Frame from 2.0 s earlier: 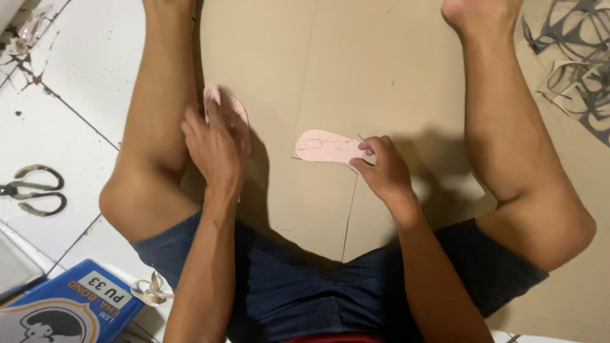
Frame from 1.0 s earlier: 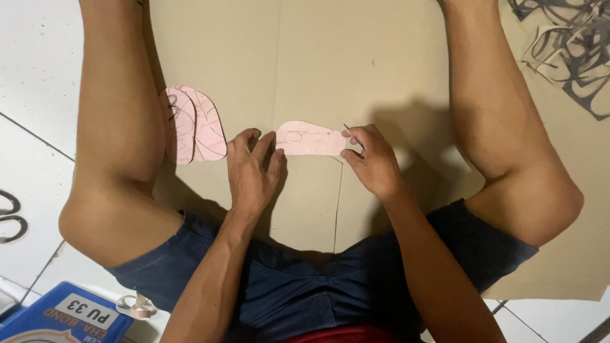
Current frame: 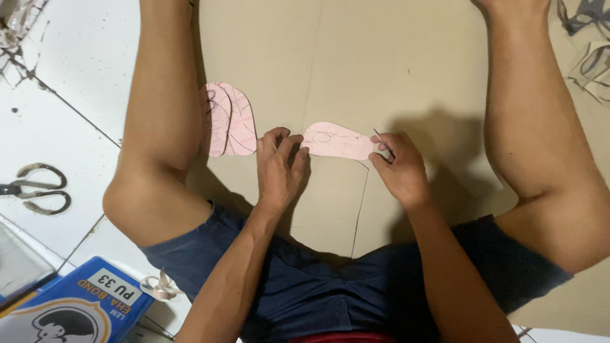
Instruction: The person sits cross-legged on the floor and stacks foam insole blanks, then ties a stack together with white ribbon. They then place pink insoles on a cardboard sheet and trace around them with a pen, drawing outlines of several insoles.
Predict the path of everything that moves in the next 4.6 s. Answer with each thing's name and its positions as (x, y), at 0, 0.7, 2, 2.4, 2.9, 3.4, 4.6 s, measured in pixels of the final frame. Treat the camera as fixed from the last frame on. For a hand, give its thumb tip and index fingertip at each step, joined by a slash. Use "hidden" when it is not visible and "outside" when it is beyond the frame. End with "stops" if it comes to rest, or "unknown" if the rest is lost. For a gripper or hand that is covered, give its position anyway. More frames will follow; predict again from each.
thin pen: (384, 143) (385, 141) (386, 142) (385, 143) hidden hidden (393, 134)
left hand: (305, 151)/(300, 138) (306, 152)/(301, 141) (306, 152)/(305, 135) (305, 151)/(305, 133) (350, 182)/(359, 152) stops
right hand: (371, 155)/(373, 140) (373, 155)/(374, 140) (374, 155)/(376, 141) (373, 155)/(375, 141) (407, 125)/(419, 103) (458, 105)/(442, 94) (373, 131)/(365, 126)

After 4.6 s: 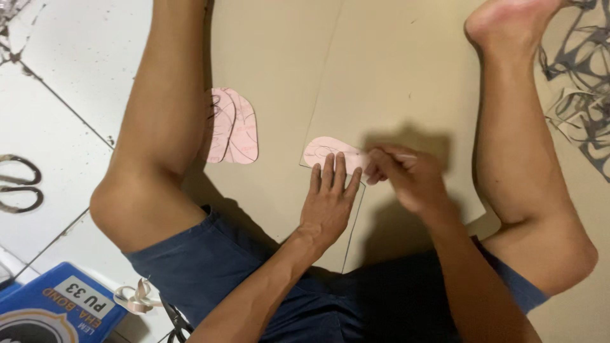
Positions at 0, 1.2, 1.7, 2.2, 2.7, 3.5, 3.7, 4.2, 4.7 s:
thin pen: (393, 156) (288, 144) (336, 178) (379, 208) (389, 188) (397, 188) (400, 188) (375, 180) (377, 180)
left hand: (341, 200)/(356, 167) (345, 200)/(354, 170) (344, 198)/(354, 164) (349, 181)/(353, 168) (347, 194)/(358, 161) (344, 196)/(356, 164) (344, 195)/(355, 165) (344, 195)/(357, 165) (339, 196)/(356, 165)
right hand: (374, 152)/(366, 147) (301, 153)/(306, 157) (307, 142)/(311, 145) (372, 210)/(359, 212) (395, 177)/(384, 173) (381, 179)/(380, 191) (387, 181)/(381, 185) (362, 178)/(373, 155) (364, 177)/(371, 156)

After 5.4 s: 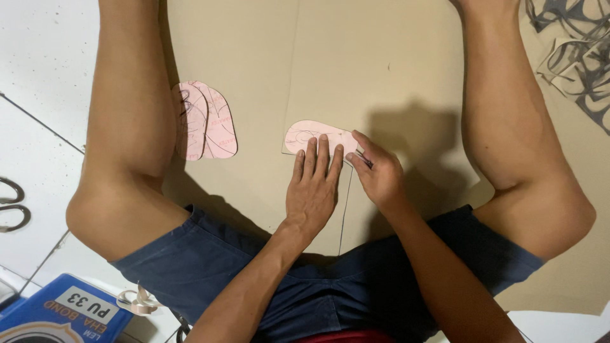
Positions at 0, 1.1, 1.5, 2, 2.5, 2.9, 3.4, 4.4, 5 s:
thin pen: (363, 158) (365, 157) (365, 156) (364, 156) (422, 127) (366, 113) (285, 119) (375, 173) (291, 161)
left hand: (329, 178)/(338, 144) (327, 181)/(337, 144) (329, 180)/(337, 144) (332, 179)/(336, 144) (332, 179)/(337, 145) (332, 178)/(337, 145) (332, 179)/(336, 145) (335, 162)/(335, 155) (341, 161)/(344, 154)
right hand: (347, 156)/(355, 133) (348, 155)/(356, 134) (348, 156)/(355, 134) (347, 157)/(355, 135) (427, 100)/(404, 113) (356, 114)/(345, 113) (284, 126)/(286, 132) (368, 174)/(354, 176) (286, 190)/(285, 160)

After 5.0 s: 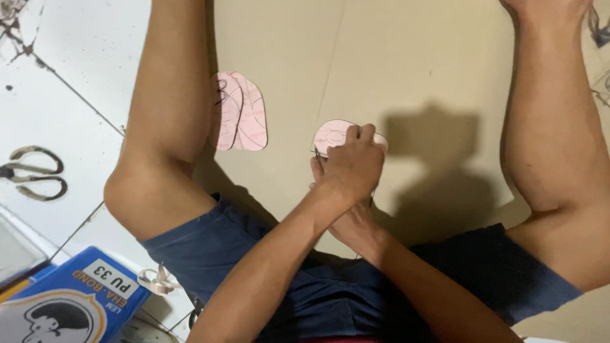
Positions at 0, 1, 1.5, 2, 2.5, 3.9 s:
pink insole template: (350, 140) (350, 140) (358, 106) (359, 109) (359, 103) (360, 102)
thin pen: (319, 160) (432, 161) (417, 127) (416, 114) (397, 115) (398, 113)
left hand: (370, 165)/(373, 158) (357, 151)/(368, 138) (319, 110)/(322, 87) (329, 117)/(322, 99) (331, 110)/(321, 92) (328, 110)/(317, 91)
right hand: (311, 189)/(313, 158) (420, 150)/(408, 145) (384, 125)/(388, 116) (388, 123)/(398, 115) (377, 124)/(397, 100) (382, 123)/(397, 105)

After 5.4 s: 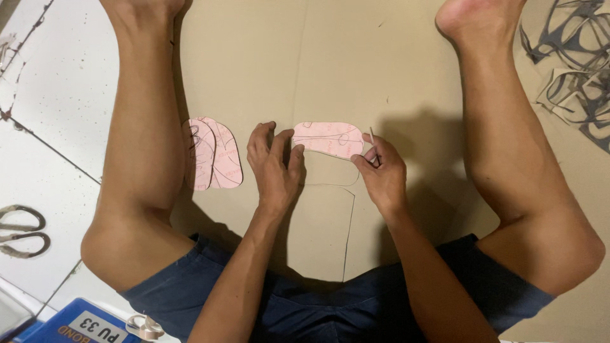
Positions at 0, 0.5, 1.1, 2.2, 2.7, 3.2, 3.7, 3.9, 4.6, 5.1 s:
pink insole template: (329, 139) (328, 137) (328, 145) (328, 137) (328, 139) (333, 138) (332, 105) stops
thin pen: (375, 146) (366, 149) (303, 123) (302, 162) (331, 142) (359, 121) (388, 101) (382, 106) (377, 112) (379, 111)
left hand: (301, 149)/(292, 134) (337, 167)/(338, 142) (343, 180)/(345, 147) (349, 165)/(351, 154) (346, 151)/(354, 143) (332, 140)/(340, 123) (287, 117)/(282, 98) (304, 121)/(293, 104) stops
right hand: (353, 158)/(363, 136) (357, 153)/(363, 136) (298, 129)/(297, 134) (311, 202)/(307, 180) (307, 187)/(304, 165) (382, 150)/(377, 136) (365, 113)/(370, 103) (367, 114)/(372, 106) (362, 124)/(372, 108) (361, 125)/(371, 108)

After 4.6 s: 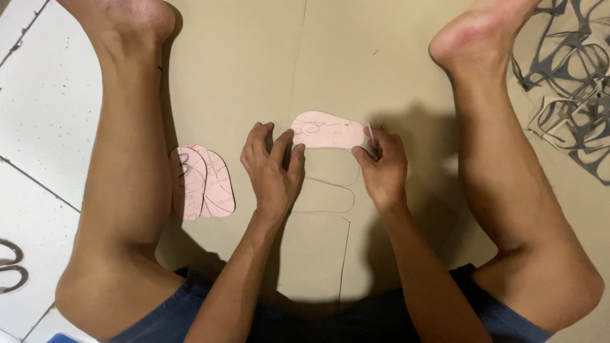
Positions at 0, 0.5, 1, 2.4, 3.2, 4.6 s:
pink insole template: (328, 131) (327, 131) (327, 130) (325, 131) (325, 131) (298, 162)
thin pen: (372, 138) (373, 136) hidden hidden hidden (368, 205)
left hand: (300, 148)/(292, 133) (299, 147)/(288, 132) (339, 170)/(340, 138) (341, 171)/(350, 136) (351, 152)/(352, 141) (278, 174)/(277, 135)
right hand: (356, 150)/(366, 133) (355, 151)/(365, 133) (368, 131)/(373, 137) (346, 114)/(348, 121) (291, 177)/(293, 150) (346, 202)/(343, 190)

